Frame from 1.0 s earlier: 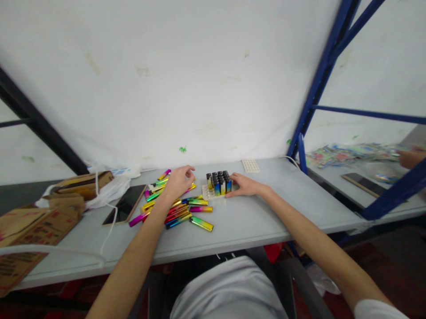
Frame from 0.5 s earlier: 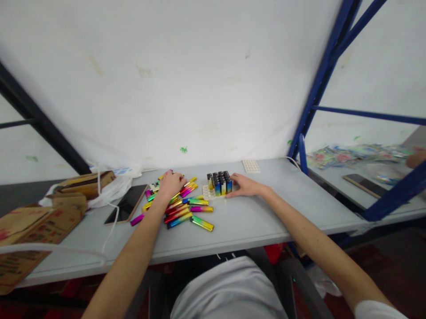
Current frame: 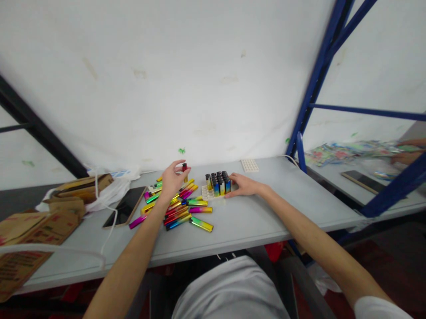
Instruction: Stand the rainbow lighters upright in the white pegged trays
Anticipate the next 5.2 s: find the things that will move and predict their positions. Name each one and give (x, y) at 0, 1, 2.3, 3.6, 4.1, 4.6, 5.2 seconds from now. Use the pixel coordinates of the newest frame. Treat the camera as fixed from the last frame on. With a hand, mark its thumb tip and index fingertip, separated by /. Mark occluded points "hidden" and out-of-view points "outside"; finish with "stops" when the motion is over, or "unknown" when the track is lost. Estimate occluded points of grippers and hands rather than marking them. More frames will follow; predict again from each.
red and gold lighter: (185, 171) (196, 179) (209, 182) stops
silver and gold lighter: hidden hidden hidden hidden (188, 176) (195, 173) (197, 175)
left hand: (191, 169)/(186, 162) (199, 174)/(196, 182) (210, 182)/(210, 179) (187, 178)/(185, 181) (189, 177)/(193, 172) (200, 168)/(199, 163) (204, 172)/(195, 184)

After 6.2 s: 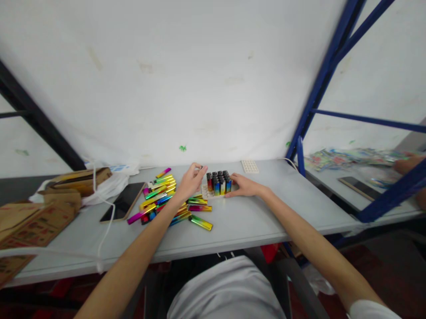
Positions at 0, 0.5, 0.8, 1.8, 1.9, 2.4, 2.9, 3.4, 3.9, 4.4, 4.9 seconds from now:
silver and gold lighter: (201, 175) (205, 178) (211, 185) stops
green and gold lighter: (201, 222) (201, 222) (201, 222) (201, 222) (201, 222) (197, 197) (194, 174) (197, 164) (190, 174) (194, 174) (204, 181)

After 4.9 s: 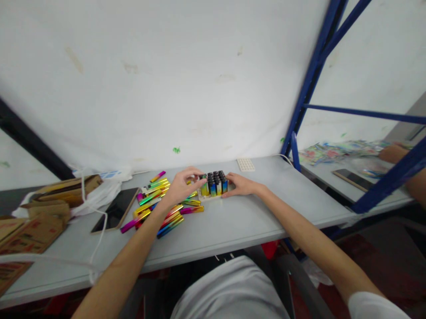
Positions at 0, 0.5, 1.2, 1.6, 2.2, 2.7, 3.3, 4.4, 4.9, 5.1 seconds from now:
green and gold lighter: (200, 183) (207, 189) stops
magenta and gold lighter: hidden hidden (185, 191) (190, 189) (189, 178) (190, 172) (180, 171) hidden (196, 180) (199, 182)
left hand: (207, 180)/(205, 179) (208, 189)/(208, 187) (191, 179)/(189, 182) (192, 190)/(191, 190) (192, 180)/(192, 179) (196, 171)/(193, 173) (188, 165)/(186, 176) unknown

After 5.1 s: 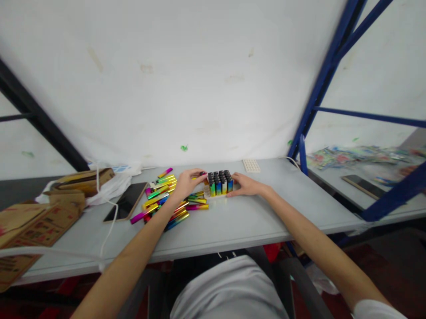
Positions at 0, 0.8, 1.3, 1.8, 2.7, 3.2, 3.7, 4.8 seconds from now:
silver and gold lighter: hidden (196, 181) (191, 181) (191, 171) (185, 172) (190, 171) (205, 182) (205, 183)
left hand: (208, 175)/(207, 175) (200, 182)/(206, 172) (193, 182)/(191, 183) (198, 169)/(194, 171) (188, 166)/(187, 175) (194, 163)/(194, 167) (207, 179)/(207, 178) (194, 185)/(191, 183)

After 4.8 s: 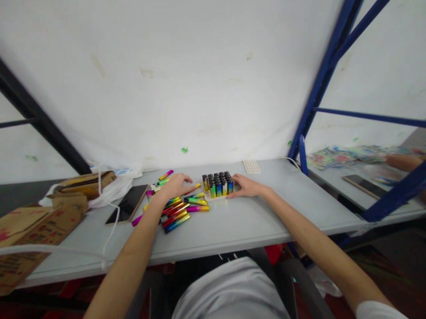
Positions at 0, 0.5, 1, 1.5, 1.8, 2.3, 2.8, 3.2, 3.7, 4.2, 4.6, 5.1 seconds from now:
red and gold lighter: (192, 190) (191, 172) (186, 170) (189, 173) (190, 172) (188, 170) (207, 183) stops
green and gold lighter: (196, 197) (196, 197) (196, 197) (196, 197) (196, 197) (196, 197) (196, 197) (196, 197) (196, 197) (197, 198) (194, 181) (191, 172)
left hand: (195, 187)/(192, 185) (197, 171)/(194, 170) (196, 164)/(194, 170) (195, 172)/(191, 180) (198, 169)/(193, 179) (197, 164)/(195, 169) (209, 181)/(211, 179) (206, 183)/(208, 181) (203, 188)/(199, 186) (193, 201)/(193, 197) (195, 184)/(193, 181) (196, 168)/(193, 167)

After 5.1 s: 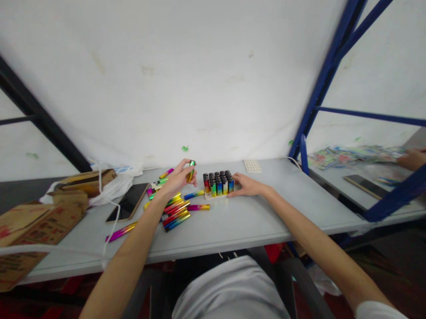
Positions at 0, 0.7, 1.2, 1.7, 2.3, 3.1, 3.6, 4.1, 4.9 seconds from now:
green and gold lighter: (192, 171) (191, 174) (196, 170) (206, 185) (207, 188) stops
silver and gold lighter: hidden hidden hidden hidden hidden hidden (172, 170) (190, 163) (194, 174)
left hand: (197, 166)/(194, 166) (195, 168)/(192, 177) (202, 167)/(200, 170) (208, 183)/(207, 180) (208, 188)/(206, 181) (176, 181)/(174, 182) (175, 170)/(178, 170) (185, 164)/(183, 158) (202, 168)/(196, 176)

